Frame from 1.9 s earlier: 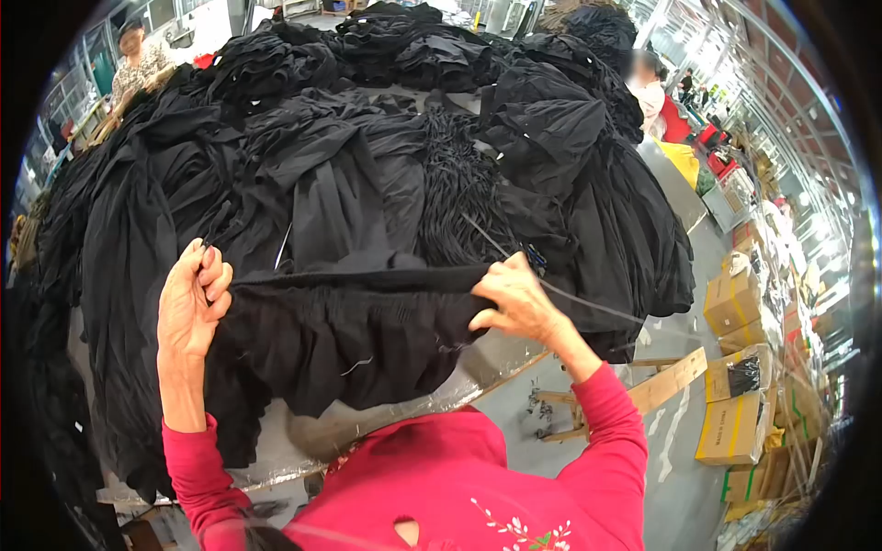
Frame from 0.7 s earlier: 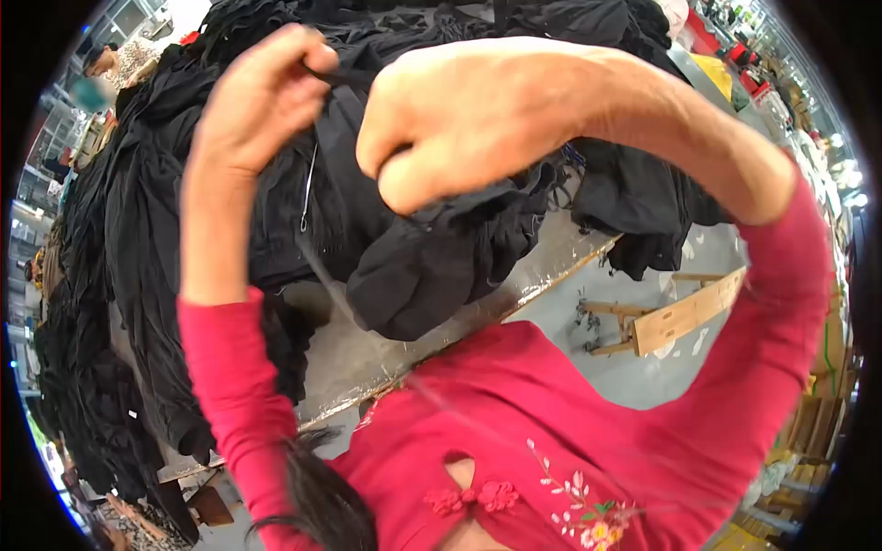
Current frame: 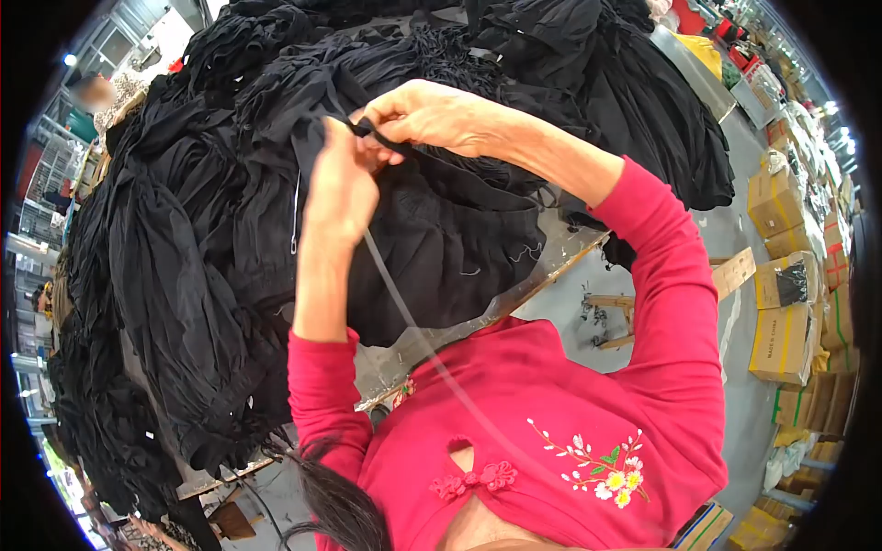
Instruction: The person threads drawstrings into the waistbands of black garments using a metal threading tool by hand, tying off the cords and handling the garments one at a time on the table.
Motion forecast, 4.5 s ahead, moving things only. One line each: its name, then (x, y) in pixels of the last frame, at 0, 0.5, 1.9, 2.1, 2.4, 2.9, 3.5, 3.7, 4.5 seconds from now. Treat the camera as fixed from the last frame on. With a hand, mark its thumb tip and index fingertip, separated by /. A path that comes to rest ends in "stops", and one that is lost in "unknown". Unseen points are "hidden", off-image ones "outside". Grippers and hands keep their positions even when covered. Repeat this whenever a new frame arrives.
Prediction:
black elastic-waist pants: (434, 248) (427, 266) hidden (77, 238) (187, 344) (189, 320) stops
metal threading tool: (296, 214) (296, 214) (296, 214) (296, 214) (296, 214) (296, 214) (227, 190) (308, 240) (301, 238)
black drawstring: (369, 132) (346, 239) hidden hidden hidden hidden hidden hidden hidden
left hand: (338, 116)/(373, 119) (319, 206)/(329, 217) unknown
right hand: (379, 140)/(379, 151) (427, 178)/(418, 160) unknown

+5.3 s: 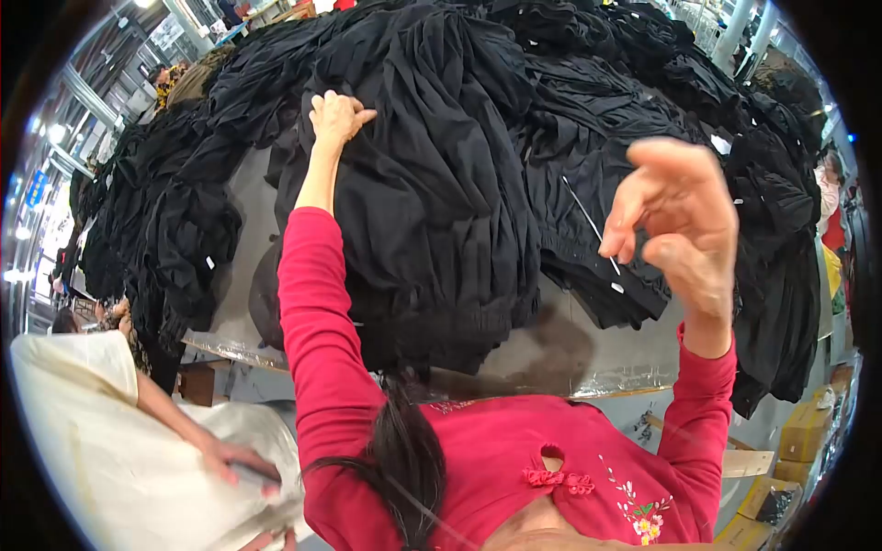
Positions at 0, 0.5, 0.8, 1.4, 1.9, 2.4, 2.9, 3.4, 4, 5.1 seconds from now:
left hand: (371, 115)/(360, 110) (299, 111)/(305, 113) (320, 128)/(321, 134) (343, 139)/(334, 149) (621, 235)/(618, 220) (501, 225)/(511, 225) (354, 207)/(406, 196) unknown
right hand: (644, 254)/(631, 141) (544, 198)/(536, 195) (615, 210)/(610, 209) (686, 307)/(682, 310) unknown

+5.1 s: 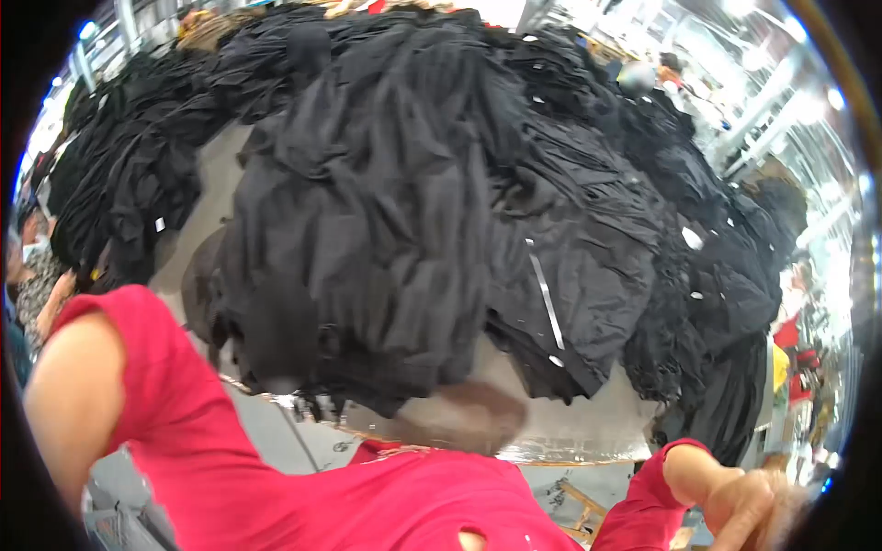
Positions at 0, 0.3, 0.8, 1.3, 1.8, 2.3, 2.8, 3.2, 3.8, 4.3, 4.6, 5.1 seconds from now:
black mesh bag: (204, 287) (204, 287) (217, 292) (226, 296) (221, 342) (216, 388) (203, 401) (189, 430) (219, 470) (436, 504) (446, 473) (462, 404)
left hand: (541, 485)/(601, 422) (172, 186)/(179, 186) unknown
right hand: (759, 484)/(773, 432) (486, 419)/(459, 387) unknown

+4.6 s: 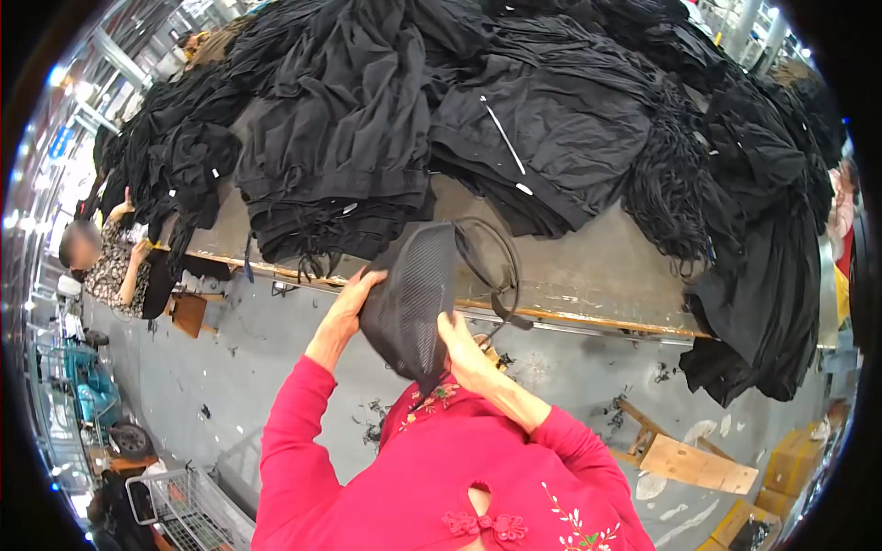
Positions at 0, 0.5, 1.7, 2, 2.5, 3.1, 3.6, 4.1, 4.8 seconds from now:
black elastic-waist pants: (544, 138) (544, 138) (536, 101) (542, 110) (563, 106) (483, 89) (513, 155) (517, 154) (514, 143)
metal threading tool: (503, 135) (503, 135) (504, 117) (518, 120) (569, 87) (620, 19) (585, 109) (593, 118) (601, 119)
black mesh bag: (411, 300) (436, 242) (386, 188) stops
left hand: (382, 275)/(387, 268) (413, 219)/(415, 233) (449, 156)/(448, 125) (454, 141)/(456, 128) (488, 81)/(494, 76) (308, 82)/(322, 56) (456, 116)/(455, 125) (451, 111)/(447, 116) (495, 135)/(496, 132)
right hand: (443, 313)/(433, 310) (456, 246)/(465, 257) (515, 143)/(518, 147) (512, 158)/(530, 159) (575, 138)/(580, 121) (676, 101)/(652, 72) (595, 133)/(597, 143) (596, 137)/(602, 151) (601, 153)/(606, 162)

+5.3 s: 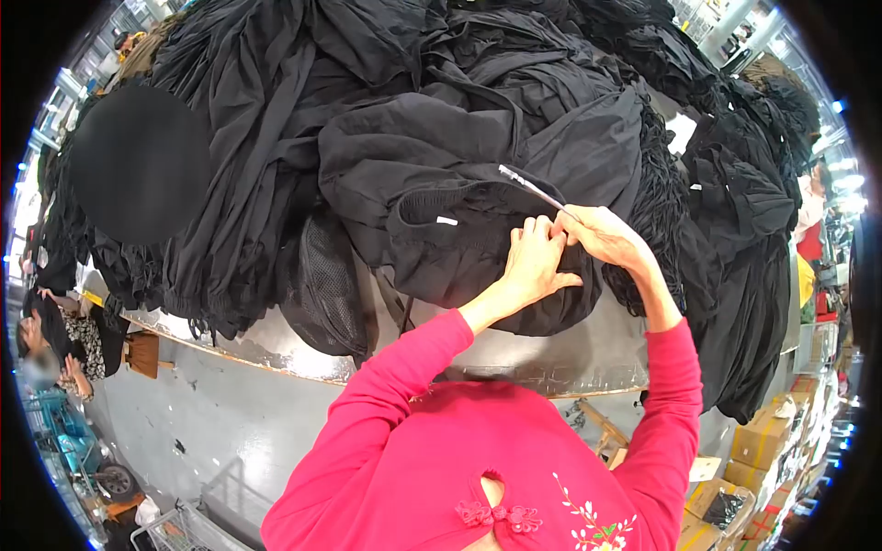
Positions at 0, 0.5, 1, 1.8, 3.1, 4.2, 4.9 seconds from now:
black elastic-waist pants: (455, 220) (376, 343) outside (481, 217) stops
metal threading tool: (535, 190) (378, 233) (465, 241) (574, 257) (652, 308) (497, 335) (515, 328)
black drawstring: hidden hidden hidden hidden (749, 484) (591, 374) (552, 328)
left hand: (576, 269)/(559, 239) outside/(149, 503) unknown
right hand: (563, 220)/(563, 230) (416, 232)/(423, 213) unknown

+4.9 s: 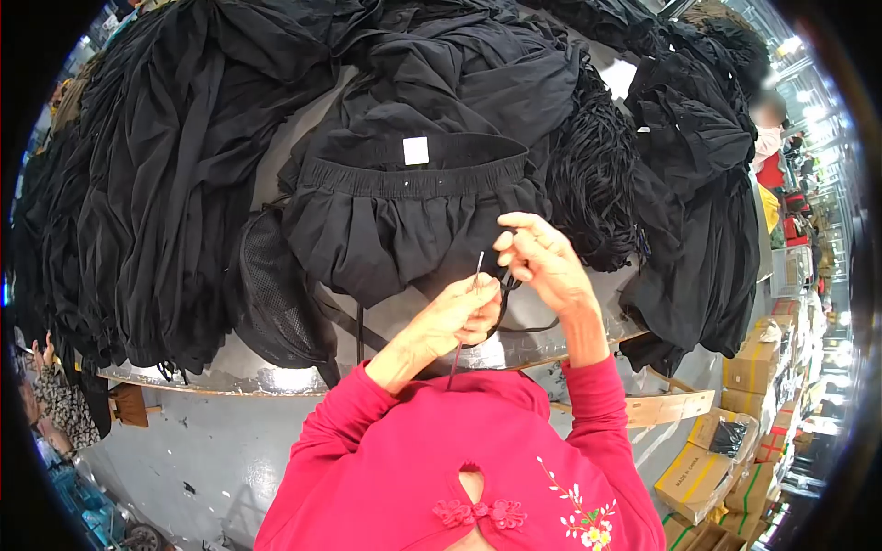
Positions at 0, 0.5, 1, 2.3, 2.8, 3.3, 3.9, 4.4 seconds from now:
black elastic-waist pants: (413, 200) (413, 200) (413, 200) (427, 209) (409, 214) (396, 220) stops
metal threading tool: (469, 310) (478, 277) (496, 278) (508, 345) (420, 177) (425, 195) (418, 196) (417, 205)
black drawstring: (507, 303) (490, 316) (500, 317) (484, 318) (491, 307) stops
left hand: (493, 278)/(495, 302) (481, 273)/(487, 280) (492, 280)/(492, 282) (391, 209)/(385, 177) (377, 186)/(370, 190) (349, 182)/(346, 185) (352, 187)/(348, 192) (351, 202)/(351, 200)
right hand: (521, 234)/(506, 222) (514, 266)/(504, 261) (516, 273)/(506, 278) (501, 339)/(497, 334) (487, 171)/(486, 184) (478, 195)/(483, 205) (470, 197)/(485, 205) (463, 207)/(486, 209)

